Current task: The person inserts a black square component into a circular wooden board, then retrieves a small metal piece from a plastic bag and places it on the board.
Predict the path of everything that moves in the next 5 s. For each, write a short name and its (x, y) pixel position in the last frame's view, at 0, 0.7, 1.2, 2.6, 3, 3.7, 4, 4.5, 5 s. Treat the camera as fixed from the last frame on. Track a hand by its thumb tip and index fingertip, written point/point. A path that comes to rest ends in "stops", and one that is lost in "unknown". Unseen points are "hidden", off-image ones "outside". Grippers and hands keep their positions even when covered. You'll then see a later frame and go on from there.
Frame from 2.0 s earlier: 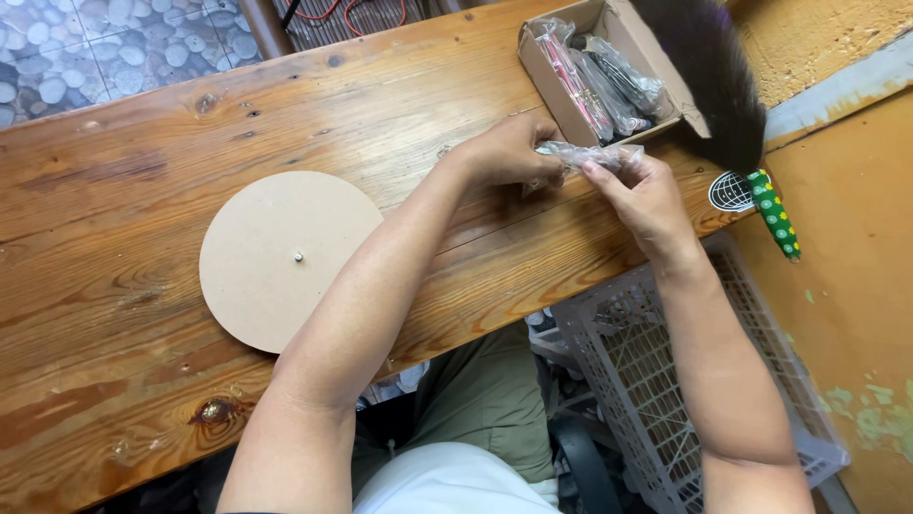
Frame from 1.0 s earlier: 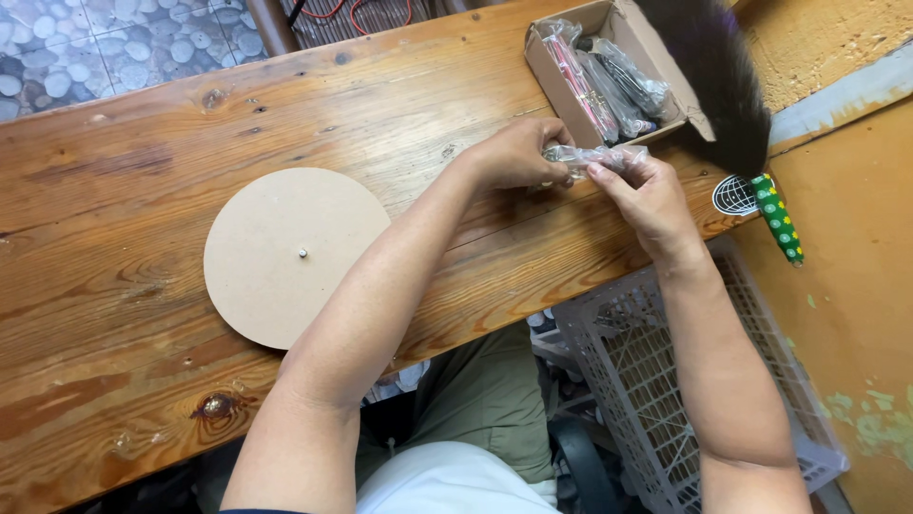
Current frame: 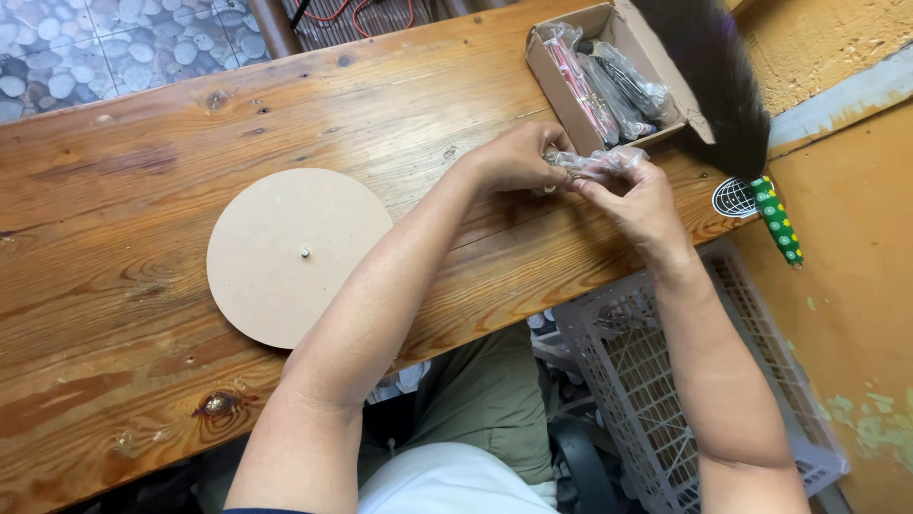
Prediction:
left hand: (571, 181)/(573, 162) (570, 179)/(573, 167) (573, 182)/(575, 165) (571, 178)/(571, 179) (573, 180)/(569, 182) (575, 180)/(568, 187) (584, 182)/(575, 176) stops
right hand: (568, 187)/(577, 170) (571, 183)/(583, 169) (573, 181)/(585, 170) (575, 178)/(583, 167) (589, 181)/(586, 165) (578, 180)/(580, 160) (589, 173)/(588, 157) (584, 181)/(589, 165) (582, 177)/(586, 158)

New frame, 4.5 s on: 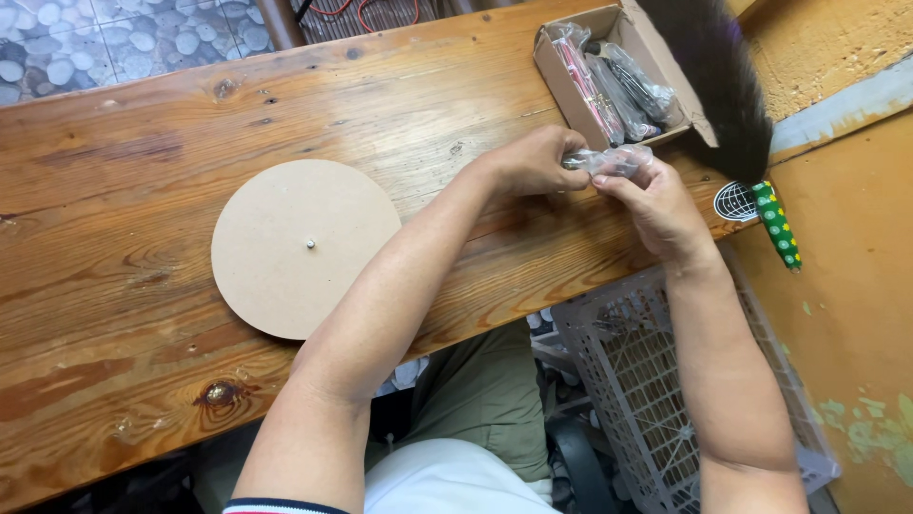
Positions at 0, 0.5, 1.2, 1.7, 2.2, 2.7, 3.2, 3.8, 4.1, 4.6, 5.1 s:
clear plastic bag of small metal parts: (605, 160) (607, 159) (612, 156) (616, 151) (621, 150) (625, 151) (629, 151) (644, 145) (649, 150) (649, 152) (642, 149)
left hand: (588, 179)/(578, 175) (586, 175)/(575, 177) (598, 171)/(586, 166) (602, 167)/(598, 163) (600, 168)/(600, 164) (600, 167)/(601, 166) (605, 163)/(594, 171) (640, 155)/(631, 148) (634, 155)/(624, 151) (633, 154)/(620, 153) (632, 148)/(616, 147)
right hand: (589, 180)/(595, 164) (587, 175)/(592, 156) (594, 168)/(602, 153) (611, 152)/(619, 152) (624, 152)/(636, 146) (640, 149)/(654, 139) (654, 144)/(663, 136) (643, 149)/(651, 142) (690, 149)/(651, 143) (679, 155)/(650, 149) (637, 161)/(639, 146)

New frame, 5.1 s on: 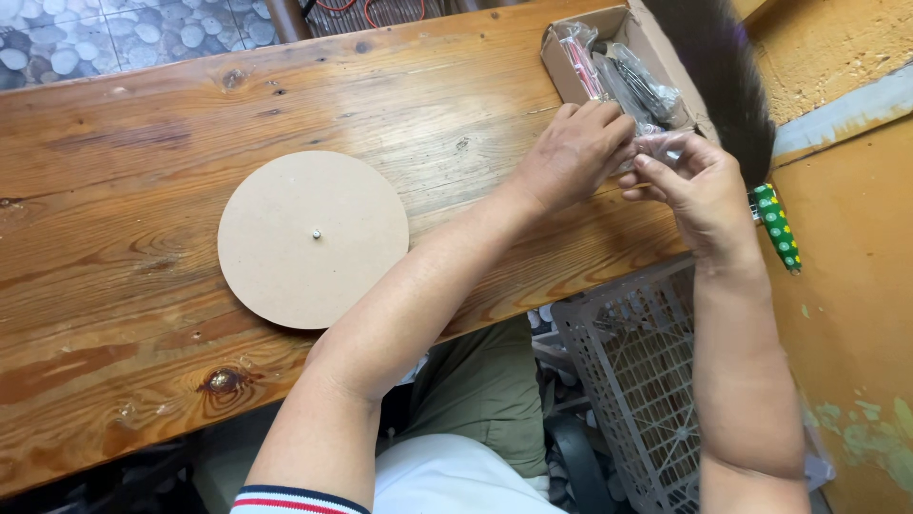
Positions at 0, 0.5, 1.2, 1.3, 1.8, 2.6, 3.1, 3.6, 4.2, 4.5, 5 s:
left hand: (635, 146)/(619, 145) (629, 152)/(629, 141) (617, 145)/(616, 147) (631, 151)/(622, 147) (637, 152)/(619, 146) (633, 148)/(614, 145) (632, 151)/(619, 140) (631, 150)/(629, 142) (639, 139)/(624, 136) (639, 136)/(632, 130) (636, 136)/(623, 134)
right hand: (639, 159)/(641, 144) (641, 144)/(645, 134) (649, 146)/(659, 142) (648, 147)/(659, 141) (681, 152)/(650, 142) (644, 157)/(645, 148) (642, 147)/(655, 146) (646, 144)/(651, 134) (654, 133)/(663, 124) (666, 131)/(676, 120) (673, 136)/(679, 123)

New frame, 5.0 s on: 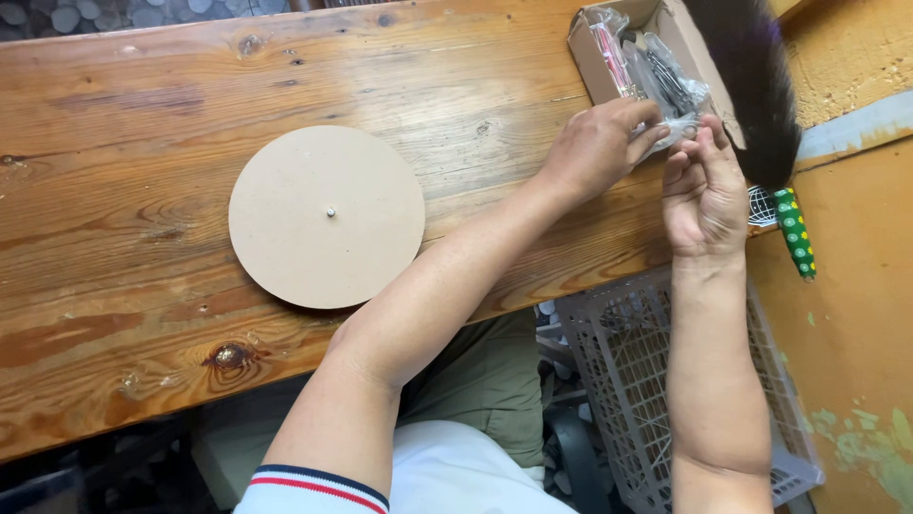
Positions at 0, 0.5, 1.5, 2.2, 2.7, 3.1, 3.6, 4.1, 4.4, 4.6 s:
clear plastic bag of small metal parts: (673, 133) (661, 135) (664, 134) (670, 142) (667, 142) (674, 134) (694, 116) (660, 166) (688, 157) (689, 143)
left hand: (668, 132)/(653, 129) (676, 138)/(672, 127) (662, 134)/(663, 124) (679, 145)/(687, 125) (674, 132)/(670, 137) (672, 125)/(666, 128) (686, 101)/(686, 101) (621, 176)/(627, 167) (632, 200)/(635, 201) (638, 206)/(636, 212)
right hand: (703, 134)/(711, 121) (688, 135)/(695, 125) (696, 133)/(697, 118) (688, 139)/(685, 122) (683, 139)/(689, 126) (701, 137)/(708, 126) (652, 161)/(651, 154) (673, 172)/(670, 161) (704, 161)/(703, 151) (699, 153)/(699, 145)

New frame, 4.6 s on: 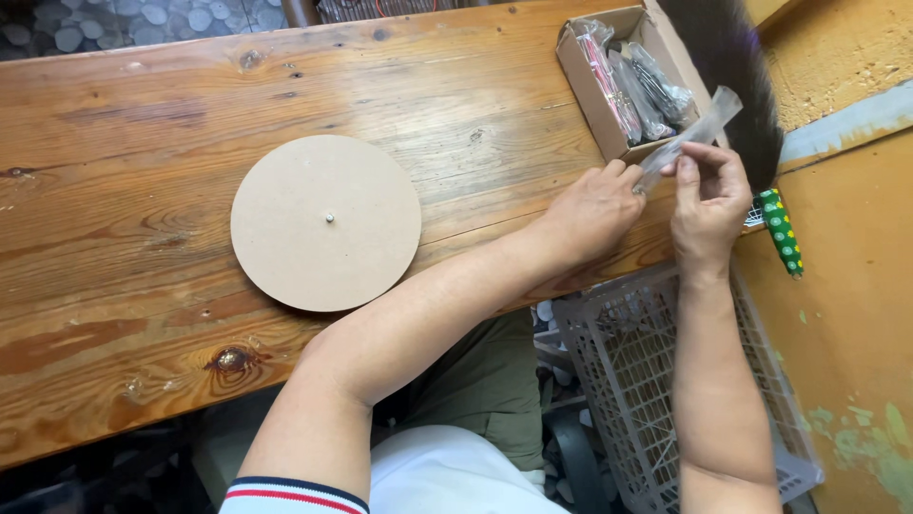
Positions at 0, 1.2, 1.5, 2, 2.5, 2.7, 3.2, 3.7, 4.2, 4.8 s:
clear plastic bag of small metal parts: (676, 146) (624, 139) stops
thin brass washer: hidden (391, 191) (330, 199) (323, 206) (328, 197) (328, 197) hidden hidden hidden (317, 213)
left hand: (629, 207)/(627, 213) (307, 205)/(309, 189) (308, 218)/(311, 206) (316, 214)/(316, 211) (300, 216)/(296, 229) (299, 218)/(298, 233) (293, 231)/(291, 237) (311, 235)/(305, 226) (316, 219)/(311, 221) (299, 205)/(296, 213)
right hand: (684, 155)/(684, 146) (403, 194)/(390, 182) (338, 203)/(329, 194) (330, 211)/(321, 201) (333, 201)/(328, 192) (332, 202)/(328, 193) (353, 220)/(338, 215) (357, 219)/(337, 210) (353, 218)/(337, 207) (325, 215)/(318, 206)

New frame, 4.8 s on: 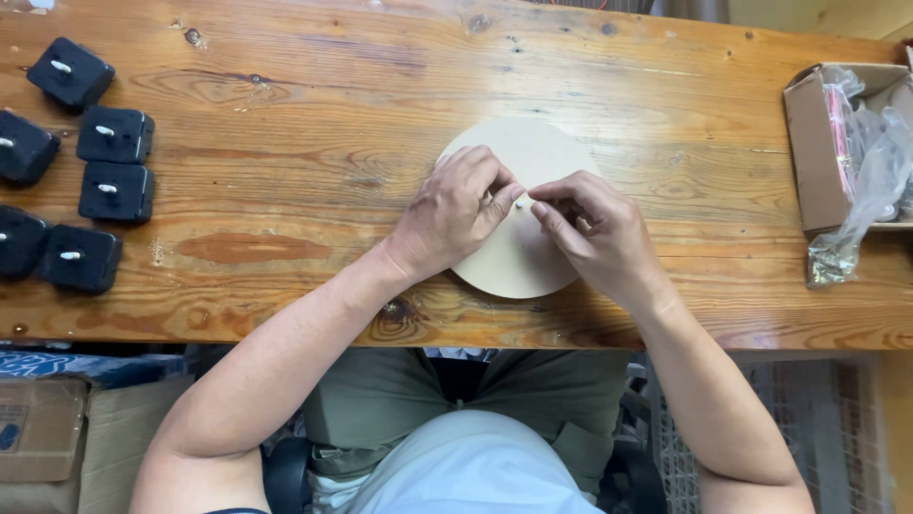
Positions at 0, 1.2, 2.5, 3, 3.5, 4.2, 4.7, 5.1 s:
thin brass washer: (528, 198) hidden hidden (790, 269) stops
left hand: (522, 187)/(510, 193) (574, 177)/(557, 182) (559, 174)/(541, 186) (538, 174)/(525, 181) (522, 186)/(517, 187) (527, 202)/(528, 189) (516, 199)/(520, 189) (515, 199)/(520, 188)
right hand: (537, 203)/(532, 192) outside (798, 270)/(803, 266) (791, 276)/(792, 262) (798, 261)/(797, 249) (609, 246)/(567, 225) (563, 228)/(530, 215) (563, 230)/(531, 217)

